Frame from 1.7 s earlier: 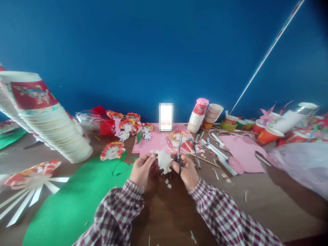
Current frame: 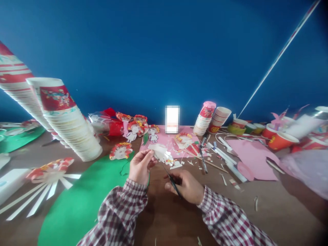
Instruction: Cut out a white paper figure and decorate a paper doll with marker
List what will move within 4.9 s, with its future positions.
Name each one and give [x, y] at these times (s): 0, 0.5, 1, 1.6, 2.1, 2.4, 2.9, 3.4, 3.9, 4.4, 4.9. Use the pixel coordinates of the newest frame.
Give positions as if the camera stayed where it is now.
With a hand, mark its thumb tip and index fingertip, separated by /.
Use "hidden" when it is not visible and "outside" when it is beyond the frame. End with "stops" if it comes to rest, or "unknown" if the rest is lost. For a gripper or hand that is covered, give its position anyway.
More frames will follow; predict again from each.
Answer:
white paper cutout figure: [160, 152] [165, 156] [166, 157] [166, 157] [167, 158] [167, 158] [165, 159] [164, 159] stops
left hand: [154, 151]/[150, 152] [160, 155]/[156, 155] [161, 155]/[157, 156] [162, 156]/[158, 158] [161, 156]/[158, 158] [160, 154]/[158, 157] [157, 153]/[155, 153] [157, 153]/[155, 156] [156, 152]/[153, 153] stops

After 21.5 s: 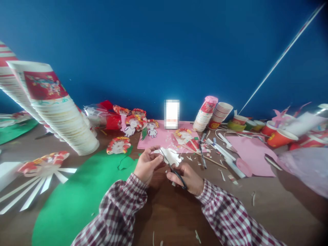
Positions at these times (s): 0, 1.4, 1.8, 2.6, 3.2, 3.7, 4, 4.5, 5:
white paper cutout figure: [168, 156] [169, 156] [170, 155] [160, 149] [165, 151] stops
left hand: [165, 155]/[160, 148] [165, 155]/[159, 148] [165, 155]/[160, 147] [154, 148]/[149, 141] [160, 151]/[154, 146] stops

